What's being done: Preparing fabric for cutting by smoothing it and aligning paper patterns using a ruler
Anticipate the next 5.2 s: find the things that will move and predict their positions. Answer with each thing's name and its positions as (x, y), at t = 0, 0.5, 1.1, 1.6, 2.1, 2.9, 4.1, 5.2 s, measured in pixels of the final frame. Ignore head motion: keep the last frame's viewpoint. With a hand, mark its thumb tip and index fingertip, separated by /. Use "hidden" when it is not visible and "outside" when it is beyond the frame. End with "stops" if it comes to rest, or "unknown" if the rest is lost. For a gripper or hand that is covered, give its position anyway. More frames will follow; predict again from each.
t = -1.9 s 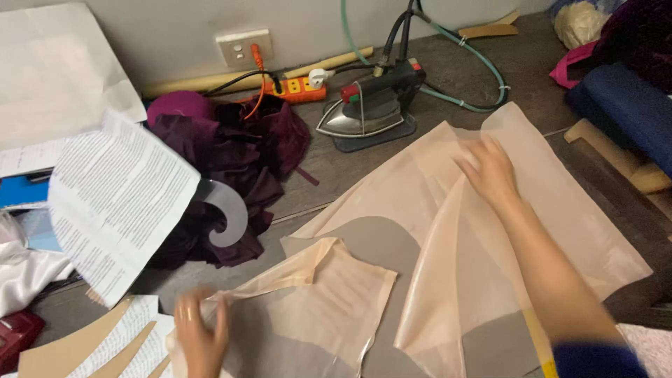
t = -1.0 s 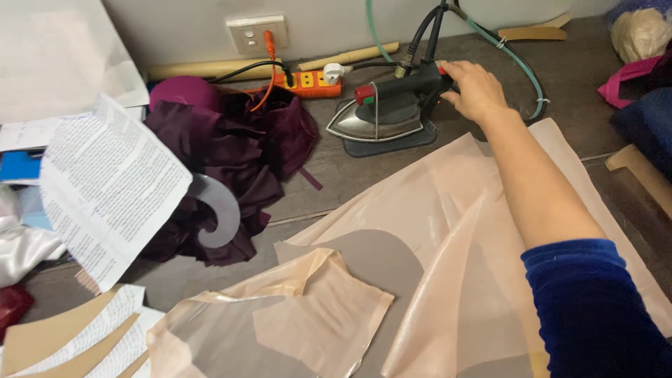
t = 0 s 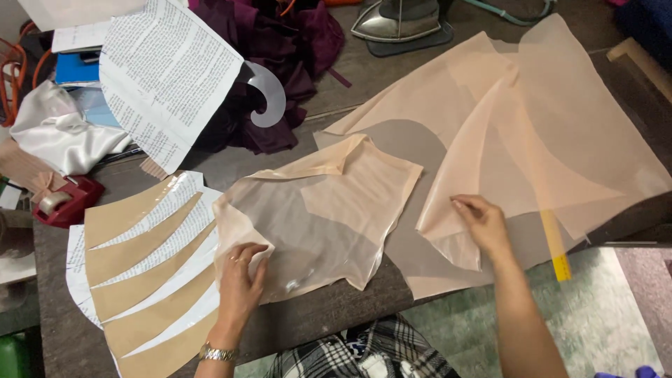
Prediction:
small peach sheer fabric piece: (313, 220) (309, 229) (307, 222) hidden hidden (356, 159) stops
large peach sheer fabric: (494, 168) (489, 169) (489, 169) (489, 169) (489, 169) (543, 149) (547, 141) (542, 152)
yellow ruler: (542, 194) (542, 194) (542, 194) (542, 194) (542, 194) (617, 169) (637, 161) (646, 156)
left hand: (265, 259)/(267, 248) (295, 300)/(295, 278) (252, 293)/(268, 274) unknown
right hand: (457, 204)/(453, 200) (399, 246)/(395, 240) (392, 190)/(393, 186) (476, 191)/(473, 191) (594, 262)/(592, 261) outside outside outside

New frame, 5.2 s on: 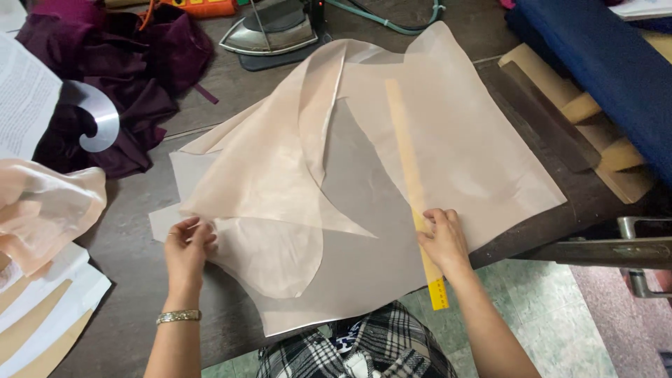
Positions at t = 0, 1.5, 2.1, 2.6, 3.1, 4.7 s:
large peach sheer fabric: (352, 184) (347, 180) (365, 174) (350, 179) (308, 178) (270, 120)
yellow ruler: (415, 194) (414, 197) (429, 204) (442, 245) (457, 294) outside
left hand: (205, 224)/(196, 220) (217, 239)/(211, 231) (244, 235)/(238, 228) (252, 208)/(248, 204) outside (7, 191)/outside
right hand: (419, 236)/(426, 217) (436, 260)/(446, 257) (453, 296)/(455, 291) unknown

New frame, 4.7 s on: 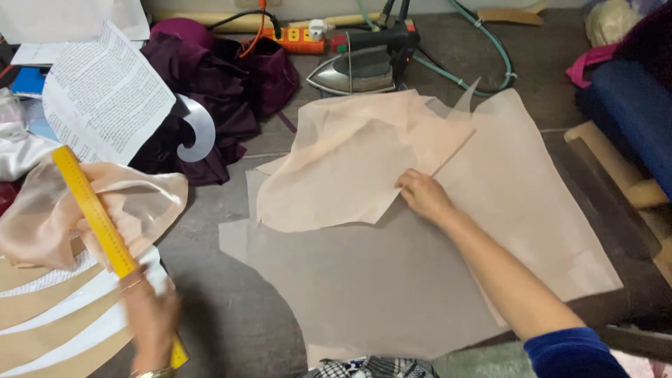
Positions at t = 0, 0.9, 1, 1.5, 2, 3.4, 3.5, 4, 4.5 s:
large peach sheer fabric: (404, 220) outside (339, 26) (409, 161) (443, 266) (405, 269) (406, 271) (414, 281) (414, 288)
yellow ruler: (118, 255) (131, 267) stops
green-handled scissors: hidden hidden hidden hidden hidden (527, 245) (530, 248) (536, 287) (536, 287)
left hand: (174, 277)/(152, 265) outside outside (324, 205)/(324, 186) (373, 301)/(372, 291) (323, 326)/(319, 306) (322, 327)/(319, 310) (343, 351)/(345, 341) outside/(355, 377)
right hand: (403, 188)/(396, 188) outside outside (451, 193)/(446, 181) (458, 282)/(451, 270) (524, 249)/(531, 239) (527, 247)/(534, 238) (511, 294)/(512, 291) (512, 290)/(512, 293)

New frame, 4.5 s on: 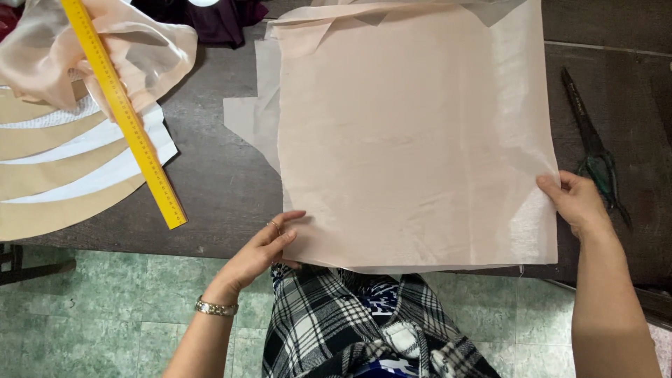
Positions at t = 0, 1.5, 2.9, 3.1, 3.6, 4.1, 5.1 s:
large peach sheer fabric: (410, 131) (407, 124) (397, 126) (376, 137) (351, 141) (343, 140) (389, 113)
left hand: (295, 231)/(306, 214) (314, 225)/(315, 220) (283, 209)/(287, 201) (267, 229)/(269, 223) (239, 231)/(238, 224) (249, 198)/(246, 190) (267, 166)/(265, 163)
right hand: (539, 176)/(537, 183) (537, 176)/(537, 175) (403, 207)/(395, 194) (305, 212)/(299, 199) (257, 209)/(253, 189) (260, 190)/(254, 181) (511, 190)/(506, 180)

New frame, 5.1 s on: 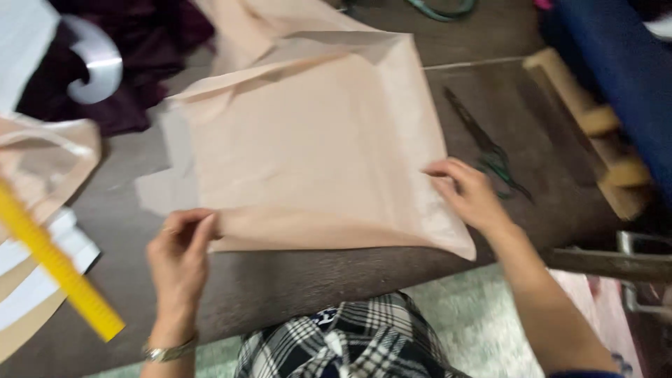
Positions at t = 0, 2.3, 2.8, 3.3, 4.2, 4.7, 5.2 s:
large peach sheer fabric: (315, 142) (300, 39) (307, 102) (320, 140) (329, 125) stops
yellow ruler: (50, 252) (50, 252) (50, 252) (50, 252) (50, 252) (50, 252) outside
left hand: (213, 219)/(211, 217) outside (167, 229)/(162, 224) (203, 282)/(207, 273) (279, 108)/(262, 73) (138, 150)/(104, 130) (77, 229)/(32, 237)
right hand: (430, 182)/(425, 175) (631, 135)/(628, 127) (444, 202)/(436, 196) (465, 236)/(458, 233) (355, 80)/(357, 51) (388, 77)/(387, 58) (343, 119)/(336, 113)

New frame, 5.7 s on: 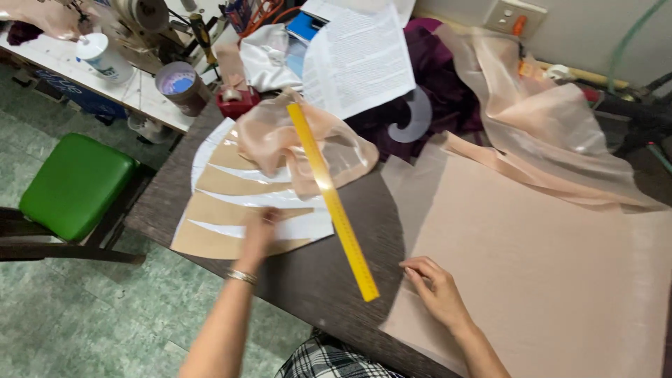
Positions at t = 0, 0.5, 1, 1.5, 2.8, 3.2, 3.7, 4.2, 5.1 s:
yellow ruler: (333, 202) (317, 172) (331, 179) (363, 194) stops
brown and white slashed paper pattern: (247, 200) (258, 197) (180, 162) hidden (582, 302) (584, 303) (585, 304) (570, 295) (564, 291)
left hand: (284, 220)/(281, 215) (203, 179)/(192, 177) (116, 136)/(108, 132) unknown
right hand: (409, 272)/(400, 268) (336, 243)/(335, 214) (345, 235)/(347, 208) (559, 255)/(503, 249) outside outside outside outside outside

